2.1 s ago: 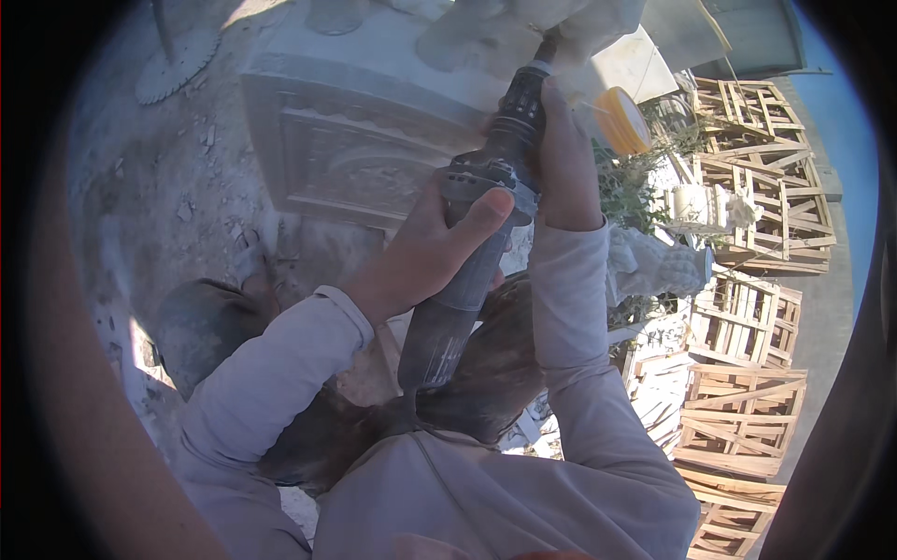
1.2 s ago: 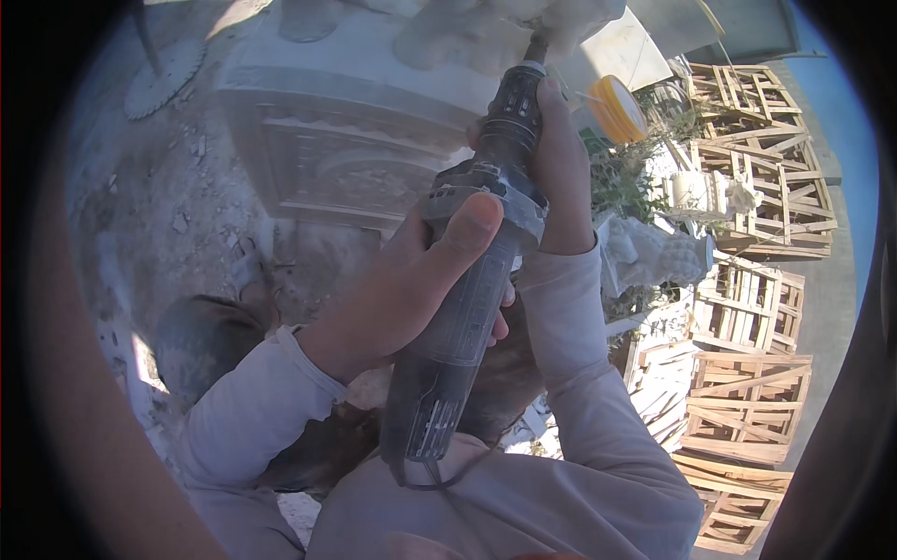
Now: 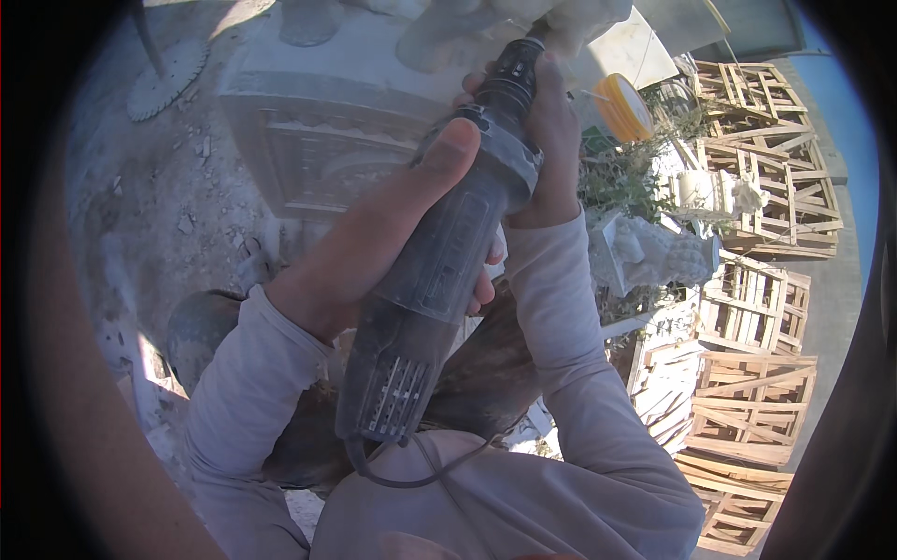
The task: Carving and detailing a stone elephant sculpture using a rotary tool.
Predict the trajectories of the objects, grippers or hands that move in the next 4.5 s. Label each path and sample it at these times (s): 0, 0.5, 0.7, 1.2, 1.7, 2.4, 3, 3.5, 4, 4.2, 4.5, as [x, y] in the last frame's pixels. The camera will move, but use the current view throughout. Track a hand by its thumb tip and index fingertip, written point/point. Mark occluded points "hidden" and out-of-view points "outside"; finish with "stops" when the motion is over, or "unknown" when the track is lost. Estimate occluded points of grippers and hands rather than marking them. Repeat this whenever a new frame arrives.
dark gray rotary grinder: [454, 221] [451, 237] [452, 248] [453, 286] [457, 327] [467, 371] [486, 214] [502, 217] [487, 235] stops
small yellow wooden pencil: hidden hidden hidden hidden hidden [521, 220] hidden hidden [531, 137] [540, 136] [545, 133]
left hand: [458, 114]/[497, 205] [452, 139]/[492, 220] [454, 148]/[490, 231] [423, 213]/[487, 282] [491, 241]/[532, 169] [577, 197]/[530, 128] [589, 136]/[558, 88] [602, 144]/[558, 82] [595, 123]/[565, 91] [592, 117]/[567, 92] [587, 114]/[564, 92]
right hand: [551, 57]/[493, 68] [556, 66]/[493, 76] [557, 72]/[494, 84] [564, 101]/[485, 130] [545, 141]/[482, 142] [536, 138]/[488, 181] [556, 51]/[482, 80] [557, 60]/[496, 78] [531, 79]/[484, 73] [521, 90]/[488, 74] [516, 106]/[497, 82]

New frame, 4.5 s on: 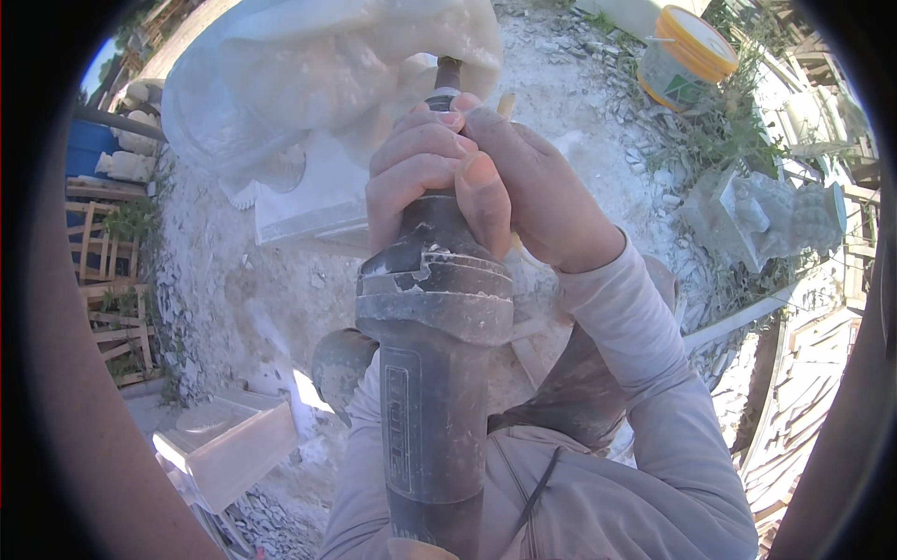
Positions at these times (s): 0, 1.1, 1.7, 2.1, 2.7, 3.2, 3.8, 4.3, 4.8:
dark gray rotary grinder: [433, 340] [432, 335] [432, 334] [432, 334] [433, 336] [433, 337] [433, 341] [432, 351] [419, 319]
left hand: [496, 166]/[448, 164] [494, 161]/[450, 162] [494, 165]/[447, 164] [494, 165]/[447, 164] [492, 167]/[453, 166] [492, 169]/[450, 169] [492, 173]/[450, 175] [495, 184]/[452, 186] [479, 147]/[435, 144]
right hand: [454, 173]/[441, 146] [466, 125]/[440, 121] [459, 149]/[442, 115] [462, 143]/[442, 115] [460, 155]/[442, 122] [451, 181]/[441, 112] [460, 154]/[448, 128] [476, 136]/[441, 154] [450, 153]/[439, 116]

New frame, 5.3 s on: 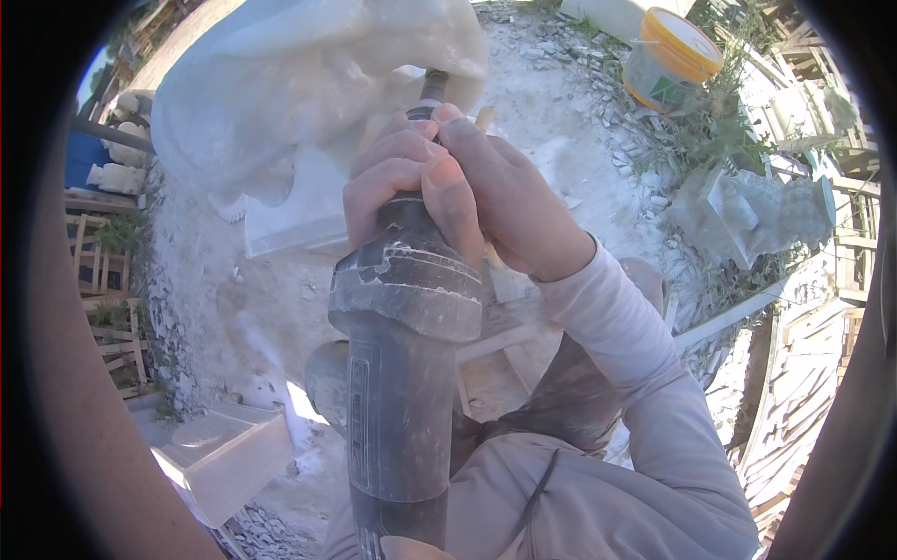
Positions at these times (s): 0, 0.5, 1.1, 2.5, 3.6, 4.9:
dark gray rotary grinder: [404, 336] [407, 340] [410, 344] [414, 355] [398, 325] [383, 325]
left hand: [448, 164]/[422, 169] [454, 169]/[424, 175] [461, 174]/[426, 176] [468, 191]/[431, 192] [460, 162]/[421, 160] [447, 159]/[414, 165]
right hand: [444, 130]/[409, 143] [458, 111]/[410, 157] [443, 150]/[423, 135] [433, 200]/[422, 130] [432, 131]/[411, 130] [448, 108]/[395, 149]

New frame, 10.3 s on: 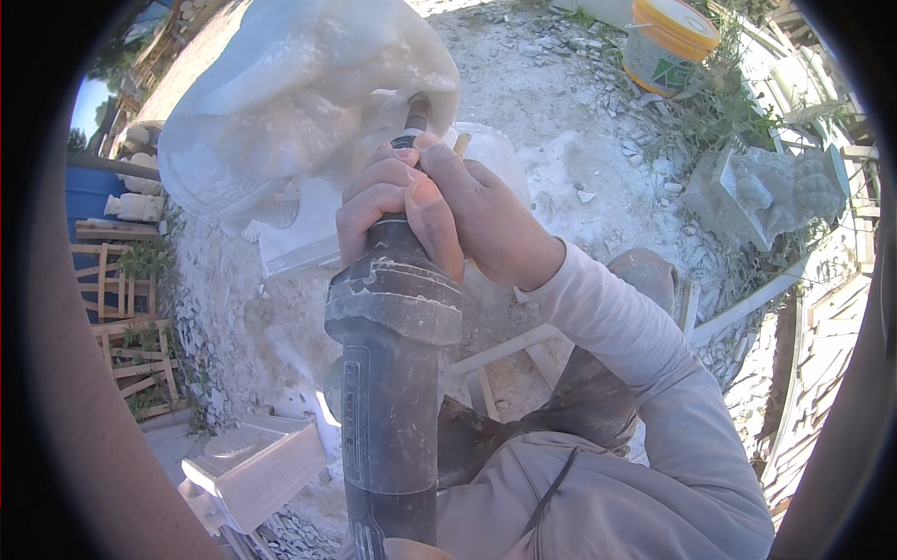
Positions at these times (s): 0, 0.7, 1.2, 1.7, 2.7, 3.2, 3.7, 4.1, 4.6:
dark gray rotary grinder: [392, 340] [393, 341] [393, 342] [392, 343] [394, 345] [394, 347] [400, 376] [408, 424] [423, 347]
small yellow wooden pencil: [464, 197] [465, 198] [465, 200] [464, 201] [464, 202] [464, 203] [469, 221] [467, 232] [470, 179]
left hand: [436, 188]/[404, 197] [431, 186]/[403, 198] [435, 188]/[405, 198] [436, 190]/[405, 200] [434, 192]/[406, 202] [434, 193]/[406, 203] [441, 217]/[413, 228] [445, 262]/[420, 269] [471, 192]/[442, 202]
right hand: [434, 134]/[394, 184] [430, 140]/[391, 174] [430, 143]/[392, 176] [430, 143]/[389, 178] [430, 143]/[389, 182] [432, 144]/[392, 184] [422, 217]/[411, 192] [429, 215]/[404, 236] [453, 147]/[405, 181]

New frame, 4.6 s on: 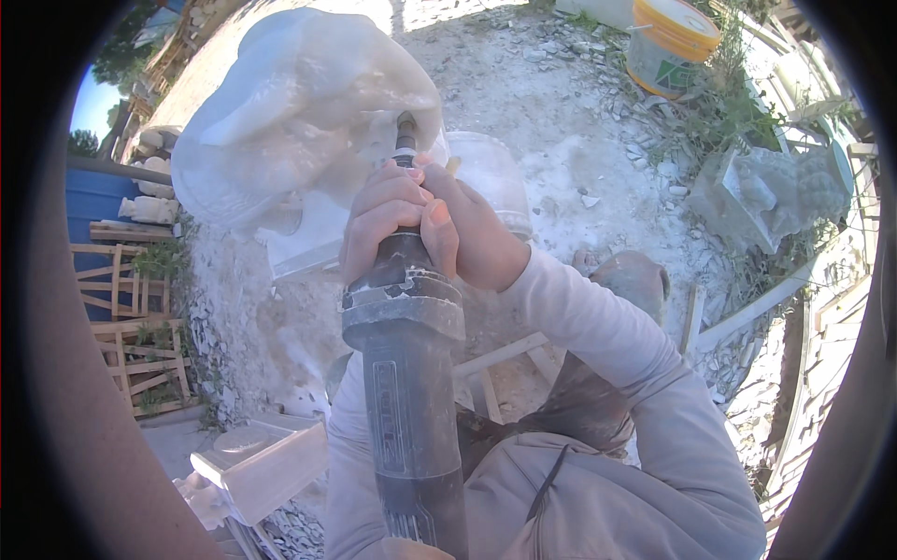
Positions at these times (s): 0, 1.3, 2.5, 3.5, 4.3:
dark gray rotary grinder: [405, 344] [390, 368] [312, 329] [365, 409] [341, 342]
small yellow wooden pencil: [451, 189] hidden hidden [424, 239] hidden
left hand: [448, 202]/[420, 212] [429, 236]/[392, 243] [371, 193]/[350, 197] [402, 284]/[376, 281] [388, 211]/[361, 215]
right hand: [432, 161]/[393, 192] [401, 185]/[370, 211] [381, 149]/[340, 181] [395, 214]/[367, 255] [392, 152]/[351, 199]

